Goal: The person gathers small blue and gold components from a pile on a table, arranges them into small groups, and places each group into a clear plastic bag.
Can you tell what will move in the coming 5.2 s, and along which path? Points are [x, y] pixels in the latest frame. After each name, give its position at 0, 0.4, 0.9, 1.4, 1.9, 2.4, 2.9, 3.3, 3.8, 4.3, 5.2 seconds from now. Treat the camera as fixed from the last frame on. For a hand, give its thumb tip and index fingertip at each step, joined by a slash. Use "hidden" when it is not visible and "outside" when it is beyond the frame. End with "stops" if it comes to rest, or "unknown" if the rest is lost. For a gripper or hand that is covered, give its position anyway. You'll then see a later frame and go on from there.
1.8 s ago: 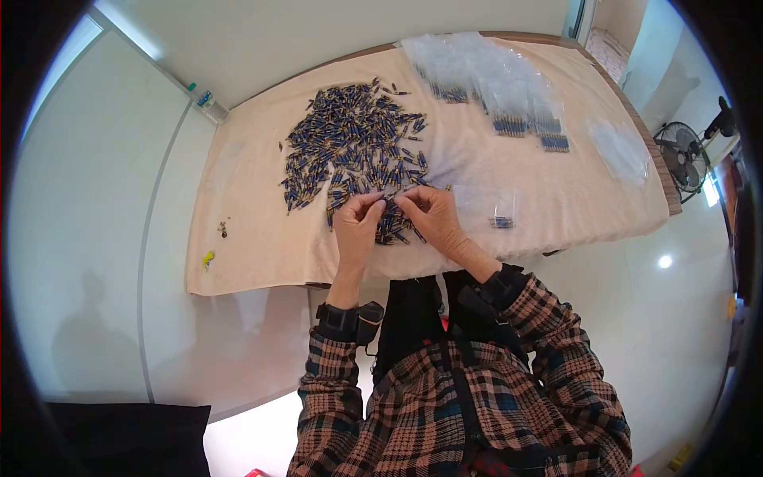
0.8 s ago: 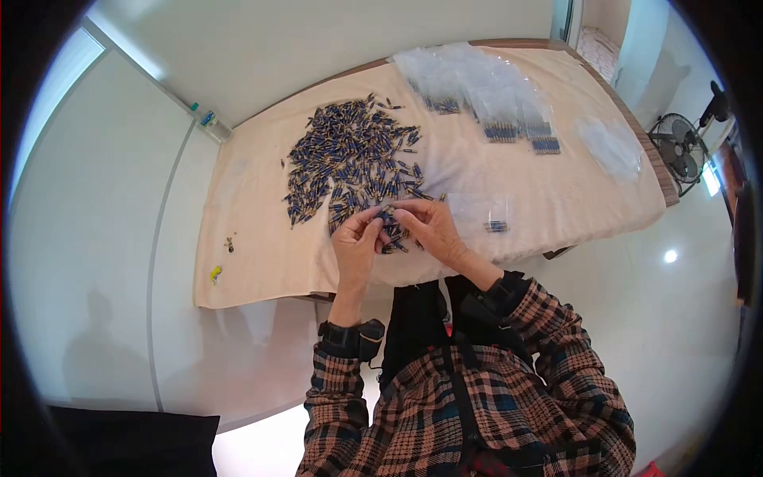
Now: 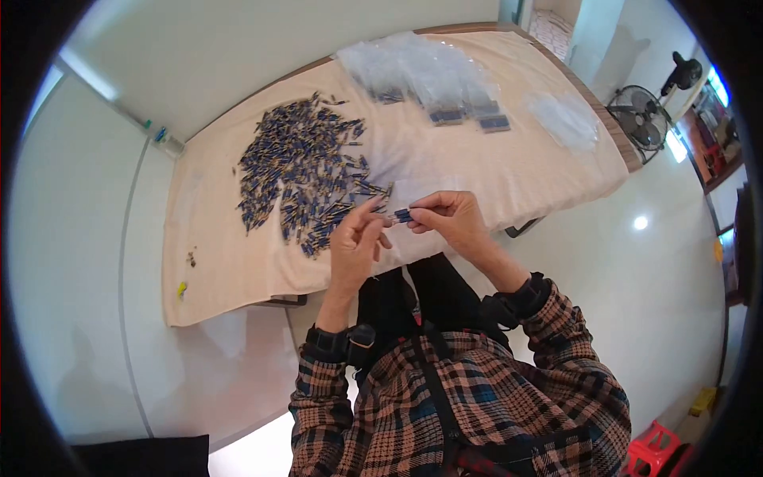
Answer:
clear plastic bag: [417, 194] [417, 194] [438, 192] [433, 198] stops
small bunch of blue and gold components: [403, 216] [493, 201] [468, 194] [452, 194] stops
left hand: [380, 219]/[386, 209] [422, 212]/[424, 198] [438, 222]/[444, 204] [435, 222]/[440, 206] [433, 221]/[434, 198] [431, 221]/[430, 199] [379, 231]/[378, 214] [329, 242]/[310, 223] [310, 226]/[302, 215] [324, 219]/[319, 204] [326, 221]/[327, 209]
right hand: [417, 212]/[411, 207] [503, 198]/[499, 196] [475, 191]/[474, 188] [463, 194]/[461, 192] [462, 196]/[464, 193] [465, 193]/[466, 192] [415, 211]/[413, 203] [344, 227]/[333, 203] [337, 212]/[331, 199] [333, 213]/[331, 201] [332, 205]/[335, 197]

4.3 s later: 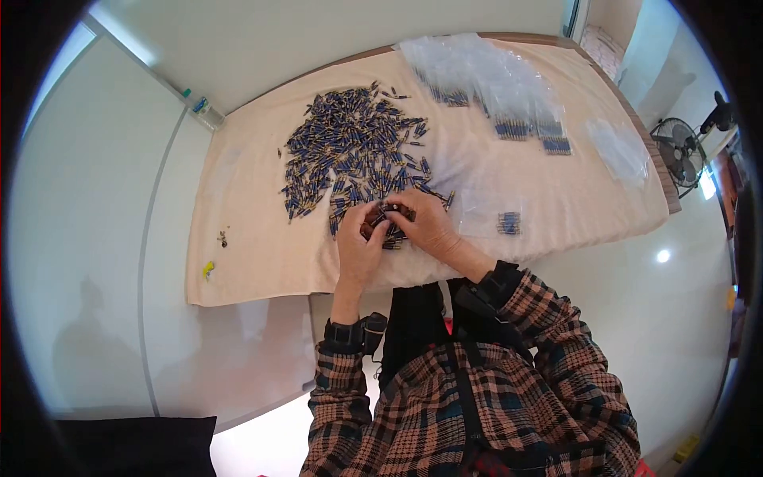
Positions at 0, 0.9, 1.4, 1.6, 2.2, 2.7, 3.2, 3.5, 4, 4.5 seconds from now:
small bunch of blue and gold components: [381, 211] [388, 212] [384, 203] [382, 199] [387, 201] [393, 199] [388, 198] [387, 202] [389, 204] [384, 209]
left hand: [382, 220]/[378, 205] [383, 223]/[385, 210] [372, 210]/[375, 201] [367, 208]/[369, 199] [373, 206]/[374, 201] [395, 211]/[396, 205] [380, 202]/[381, 202] [371, 209]/[369, 210] [384, 214]/[381, 214] [384, 216]/[383, 218]
right hand: [392, 216]/[391, 203] [393, 208]/[396, 199] [396, 200]/[394, 199] [397, 198]/[395, 200] [399, 194]/[396, 195] [401, 192]/[399, 192] [400, 198]/[400, 193] [399, 195]/[401, 196] [398, 195]/[396, 196] [389, 207]/[387, 207]

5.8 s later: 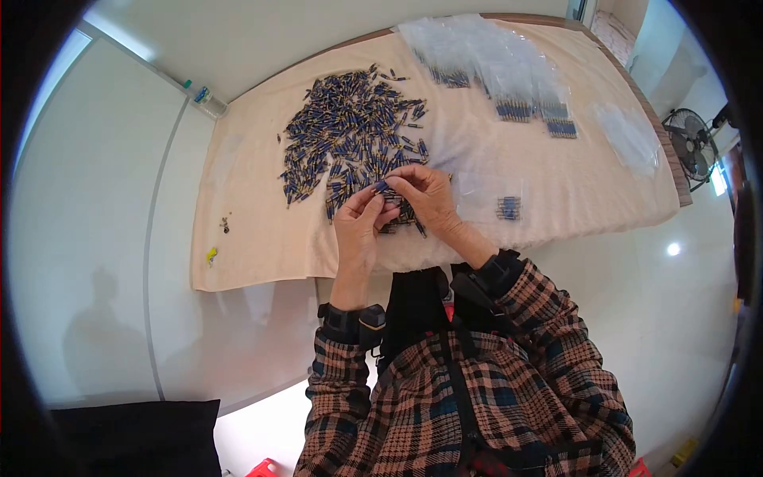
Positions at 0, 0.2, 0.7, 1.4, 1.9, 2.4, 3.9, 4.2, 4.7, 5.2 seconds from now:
small bunch of blue and gold components: [380, 186] [378, 187] [377, 192] [382, 212] [504, 250] [551, 218] [512, 193] [510, 197] hidden hidden
left hand: [378, 196]/[378, 185] [373, 192]/[372, 182] [366, 195]/[366, 188] [370, 207]/[373, 209] [492, 239]/[494, 238] [508, 222]/[512, 204] [505, 226]/[511, 207] [500, 224]/[504, 207] [506, 229]/[507, 196] [512, 234]/[509, 198]
right hand: [389, 182]/[388, 178] [390, 184]/[387, 180] [388, 191]/[386, 185] [394, 217]/[395, 211] [517, 254]/[516, 249] [562, 214]/[559, 212] [523, 193]/[522, 191] [525, 197]/[524, 194] [522, 195]/[523, 192] [488, 180]/[489, 176]

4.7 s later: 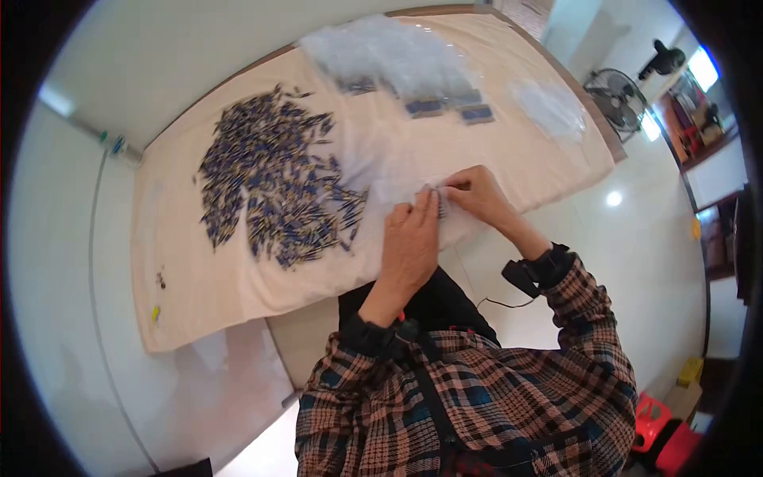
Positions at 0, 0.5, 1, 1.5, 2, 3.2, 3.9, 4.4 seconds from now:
single blue and gold component: hidden [354, 199] [361, 198] [471, 184] [452, 184] hidden hidden hidden
right hand: [444, 190]/[445, 187] [403, 186]/[403, 182] [366, 196]/[367, 193] [482, 188]/[484, 184] [461, 186]/[462, 181] [444, 205]/[451, 188] stops

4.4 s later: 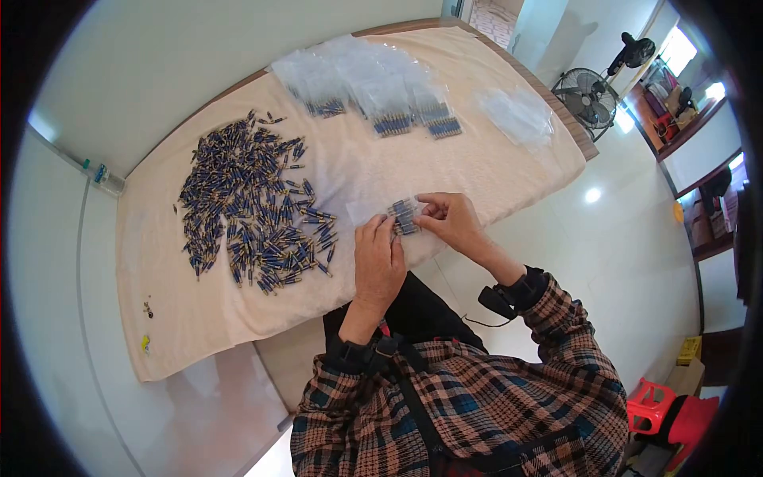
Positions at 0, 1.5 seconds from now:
left hand: [396, 240]/[392, 219] [384, 212]/[382, 187]

